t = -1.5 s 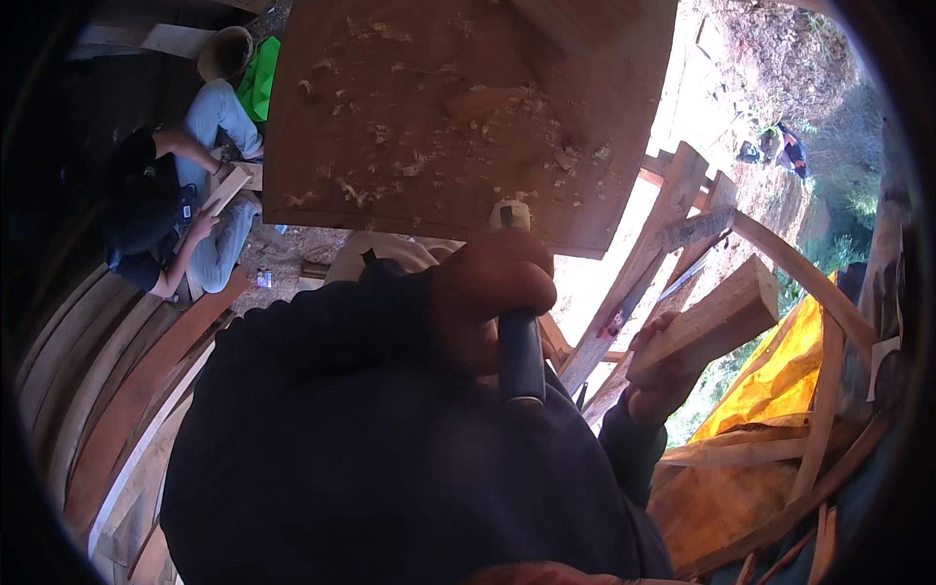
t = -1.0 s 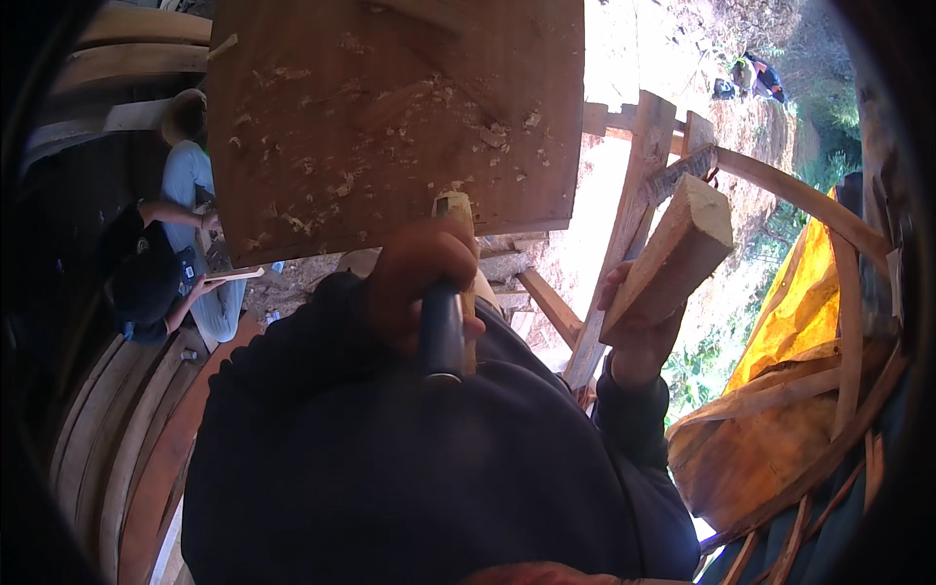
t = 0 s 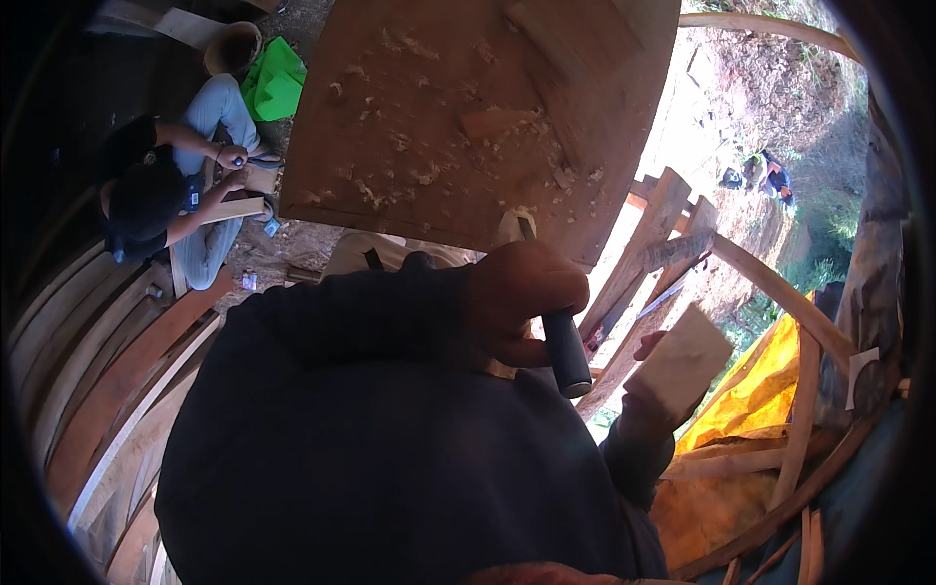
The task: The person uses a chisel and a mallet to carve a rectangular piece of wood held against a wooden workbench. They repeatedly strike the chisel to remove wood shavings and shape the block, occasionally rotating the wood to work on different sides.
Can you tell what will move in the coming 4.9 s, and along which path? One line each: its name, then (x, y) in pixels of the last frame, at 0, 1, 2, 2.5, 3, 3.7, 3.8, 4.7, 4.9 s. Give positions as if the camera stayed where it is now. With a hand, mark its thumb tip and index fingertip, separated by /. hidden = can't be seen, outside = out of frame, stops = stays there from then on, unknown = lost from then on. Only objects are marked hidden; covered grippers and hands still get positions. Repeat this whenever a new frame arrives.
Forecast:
chisel with dark blue handle: (560, 331) (568, 318) (582, 289) (543, 254) (497, 265) (536, 391) (552, 388) (561, 373) (541, 364)
rectangular wooden block mallet: (682, 363) (600, 394) (634, 388) (632, 286) (546, 257) (540, 256) (550, 256) (562, 254) (541, 269)
pale wood piece with carved tapered end: (512, 231) (512, 231) (512, 231) (512, 231) (492, 295) (493, 254) (504, 259) (519, 256) (522, 255)
left hand: (565, 354)/(562, 308) (574, 345)/(570, 302) (588, 312)/(578, 274) (570, 272)/(557, 249) (537, 284)/(508, 267) (571, 391)/(554, 371) (583, 401)/(567, 374) (582, 392)/(572, 355) (571, 383)/(555, 335)
right hand: (640, 354)/(668, 321) (602, 384)/(660, 348) (623, 370)/(670, 343) (596, 348)/(587, 309) (515, 301)/(524, 263) (501, 304)/(495, 272) (510, 306)/(500, 275) (511, 302)/(506, 275) (514, 300)/(500, 272)

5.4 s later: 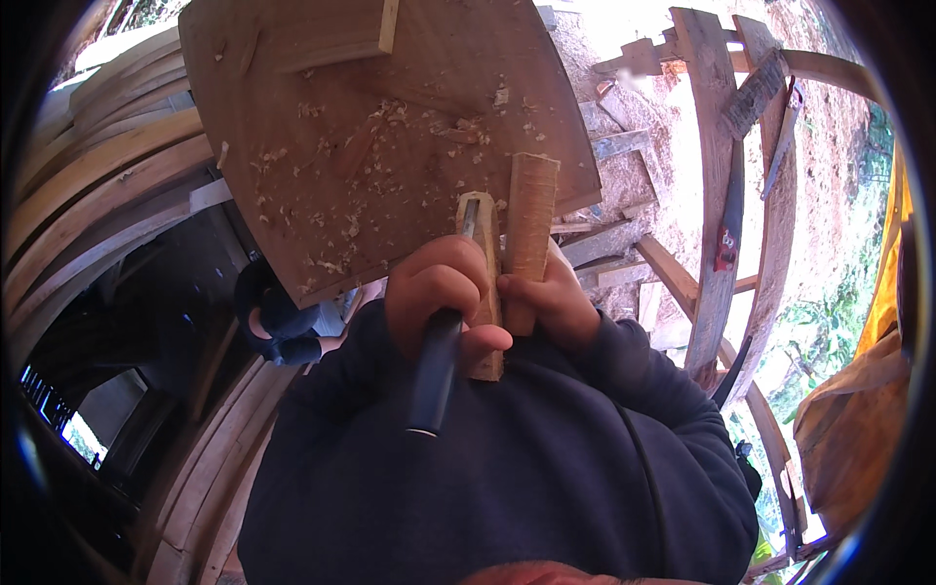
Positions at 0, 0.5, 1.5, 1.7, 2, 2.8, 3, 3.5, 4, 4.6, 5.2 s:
chisel with dark blue handle: (442, 333) (405, 322) (516, 326) (537, 326) (529, 297) (530, 305) (543, 301) (552, 289) (560, 280) (577, 277) (578, 268)
rectangular wooden block mallet: (528, 231) (526, 235) (728, 200) (750, 195) (807, 290) (648, 411) (675, 401) (668, 398) (735, 355) (777, 485) (706, 390)
pale wood piece with carved tapered end: (486, 281) (483, 287) (454, 231) stops
left hand: (508, 354)/(466, 315) (463, 281)/(447, 287) (547, 380)/(520, 291) (548, 400)/(528, 296) (550, 364)/(520, 274) (555, 369)/(517, 277) (565, 364)/(531, 273) (571, 347)/(536, 264) (577, 338)/(547, 254) (596, 337)/(559, 253) (599, 326)/(561, 246)
right hand: (503, 280)/(493, 249) (502, 281)/(502, 245) (673, 270)/(702, 206) (705, 266)/(727, 200) (720, 344)/(771, 249) (642, 387)/(692, 341) (666, 373)/(680, 341) (651, 376)/(691, 331) (666, 355)/(706, 297) (651, 379)/(690, 328) (647, 368)/(700, 301)

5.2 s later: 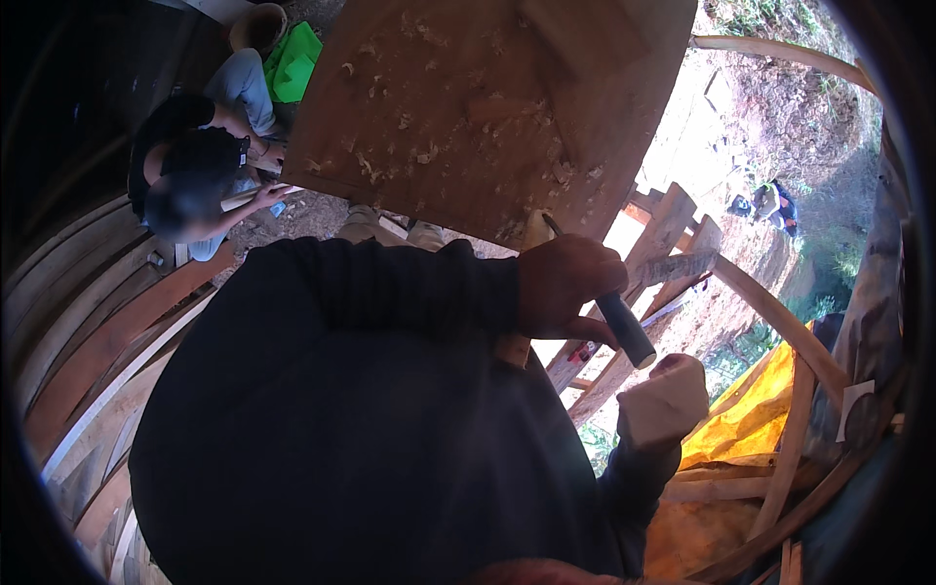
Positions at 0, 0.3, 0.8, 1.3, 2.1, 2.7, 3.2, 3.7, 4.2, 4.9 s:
chisel with dark blue handle: (616, 312) (610, 301) (602, 290) (599, 230) (608, 198) (570, 330) (565, 348) (601, 336) (602, 343) (607, 335)
rectangular wooden block mallet: (663, 405) (653, 365) (667, 315) (570, 275) (546, 260) (546, 260) (555, 260) (674, 375) (687, 446) (670, 440)
pale wood piece with carved tapered end: (535, 234) (535, 234) (535, 234) (536, 301) (529, 274) (550, 234) (547, 242) stops
left hand: (610, 351)/(610, 293) (605, 346)/(609, 286) (604, 329)/(603, 274) (606, 271)/(611, 226) (583, 212)/(617, 197) (566, 369)/(583, 311) (554, 386)/(577, 328) (588, 377)/(603, 318) (584, 380)/(604, 322) (595, 372)/(608, 316)
right hand: (625, 387)/(674, 359) (616, 379)/(663, 345) (614, 320)/(625, 313) (522, 304)/(548, 271) (516, 290)/(517, 246) (511, 309)/(511, 260) (518, 313)/(509, 266) (640, 400)/(659, 354) (644, 451)/(687, 398) (614, 402)/(644, 379)

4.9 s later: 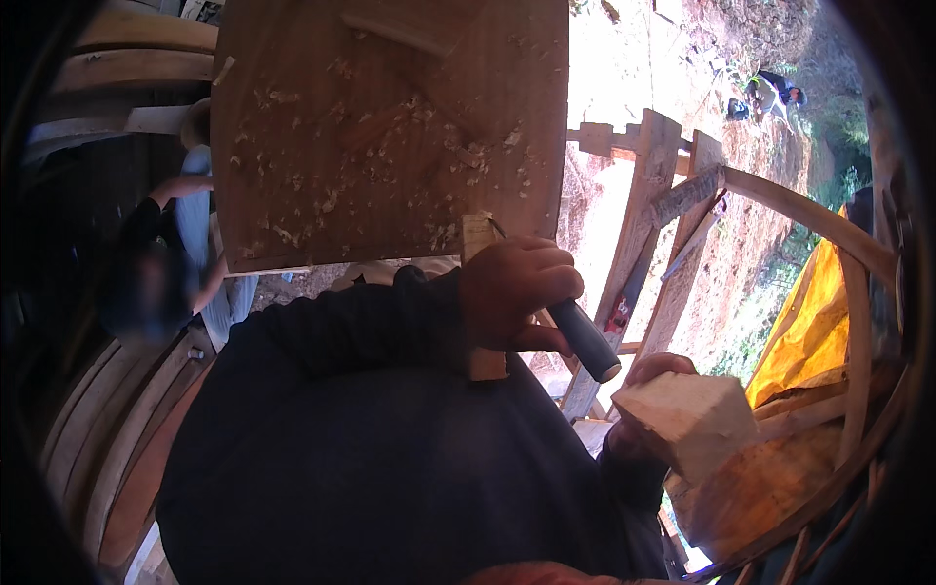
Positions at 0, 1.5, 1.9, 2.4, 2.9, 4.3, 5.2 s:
chisel with dark blue handle: (570, 319) (492, 265) (501, 305) (505, 304) (511, 314) (490, 256) (530, 326)
rectangular wooden block mallet: (687, 420) (616, 238) (585, 266) (590, 258) (567, 241) (507, 260) (531, 225)
pale wood piece with carved tapered end: (477, 241) (477, 241) (479, 243) (481, 234) (486, 233) (449, 289) (470, 231)
left hand: (566, 365)/(567, 296) (496, 286)/(472, 254) (492, 328)/(490, 296) (491, 328)/(493, 293) (496, 337)/(490, 307) (494, 310)/(505, 231) (525, 384)/(534, 306)
right hand: (611, 388)/(638, 354) (582, 271)/(579, 265) (584, 242)/(590, 216) (530, 294)/(538, 267) (524, 309)/(531, 280) (483, 305)/(480, 269) (490, 324)/(484, 275)

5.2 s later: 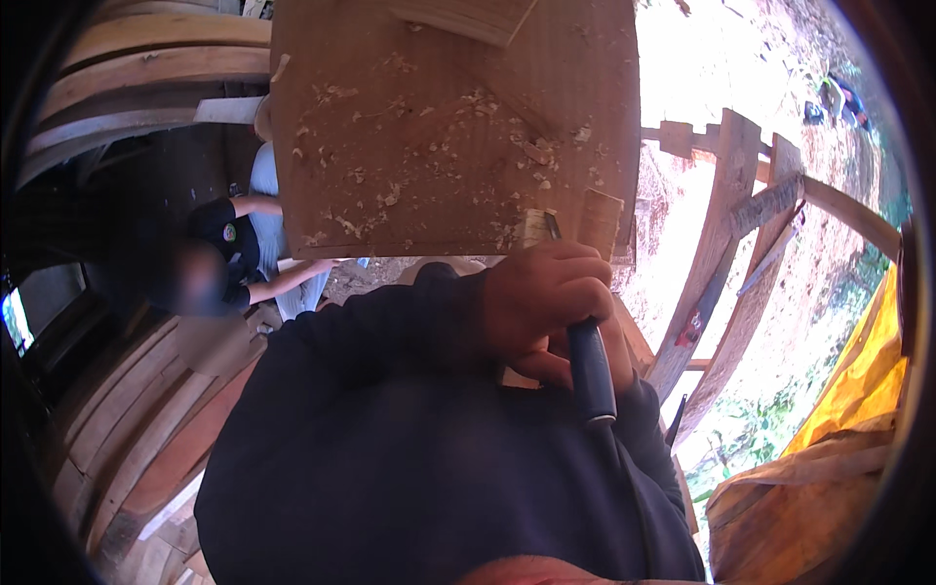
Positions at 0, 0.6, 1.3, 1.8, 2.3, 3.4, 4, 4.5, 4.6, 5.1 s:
chisel with dark blue handle: (585, 339) (591, 350) (613, 331) (627, 324) (617, 361) (545, 313) (458, 320) (440, 328) stops
rectangular wooden block mallet: (598, 227) (594, 224) (702, 401) (733, 450) (767, 399) (640, 279) (599, 262) (588, 234) (593, 239) (576, 247)
pale wood piece with carved tapered end: (535, 231) (536, 233) (541, 235) (541, 235) (541, 235) (541, 235) (504, 287) (496, 285) stops
left hand: (572, 402)/(592, 317) (585, 401)/(592, 323) (610, 379)/(607, 307) (617, 365)/(619, 301) (604, 390)/(616, 324) (572, 352)/(559, 272) (498, 310)/(487, 284) (472, 297)/(490, 280) (465, 304)/(497, 281) (449, 309)/(490, 280)
right hand: (548, 331)/(548, 278) (550, 322)/(545, 287) (677, 383)/(687, 371) (658, 421)/(660, 409) (747, 395)/(744, 346) (621, 296)/(620, 270) (580, 291)/(579, 241) (530, 277)/(561, 236) (535, 275)/(562, 230) (525, 296)/(548, 242)

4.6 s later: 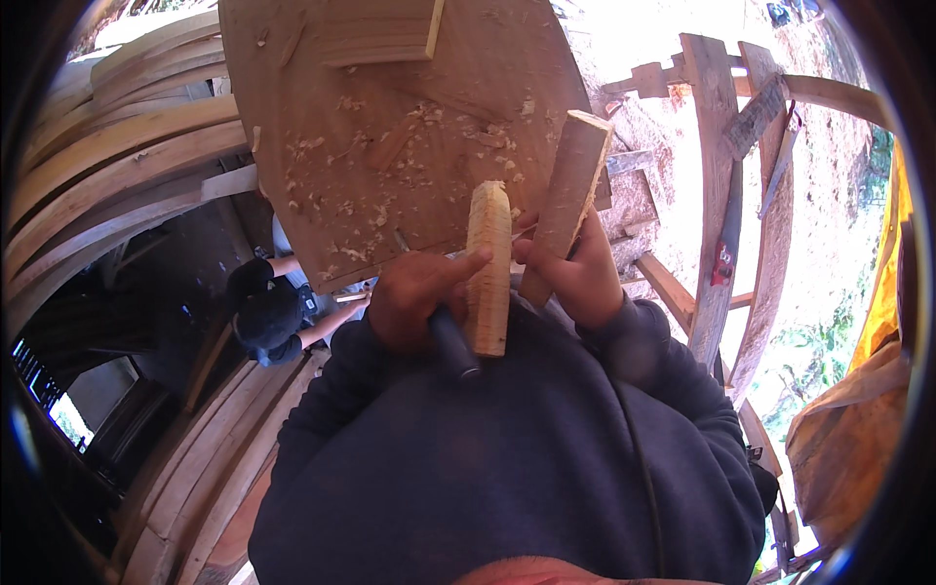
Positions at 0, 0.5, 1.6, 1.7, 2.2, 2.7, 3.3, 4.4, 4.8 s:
chisel with dark blue handle: (443, 322) (448, 328) (515, 302) (515, 291) (528, 312) (526, 299) (529, 300) (564, 240) (560, 228)
rectangular wooden block mallet: (567, 202) (552, 214) (555, 190) (557, 188) (647, 193) (653, 205) (714, 277) (779, 350) (679, 278)
pale wood piece with carved tapered end: (488, 269) (486, 267) (453, 210) (446, 204) (437, 217) stops
left hand: (464, 294)/(485, 265) (454, 302)/(481, 266) (551, 297)/(510, 281) (548, 288)/(508, 275) (556, 289)/(516, 281) (553, 322)/(513, 279) (553, 348)/(519, 271) (598, 292)/(545, 223) (597, 277)/(537, 215)
right hand: (521, 250)/(538, 203) (515, 272)/(527, 218) (515, 275)/(532, 213) (514, 278)/(536, 212) (591, 243)/(611, 197) (597, 259)/(622, 212) (661, 337)/(670, 257) (631, 326)/(671, 234) (618, 296)/(625, 259)

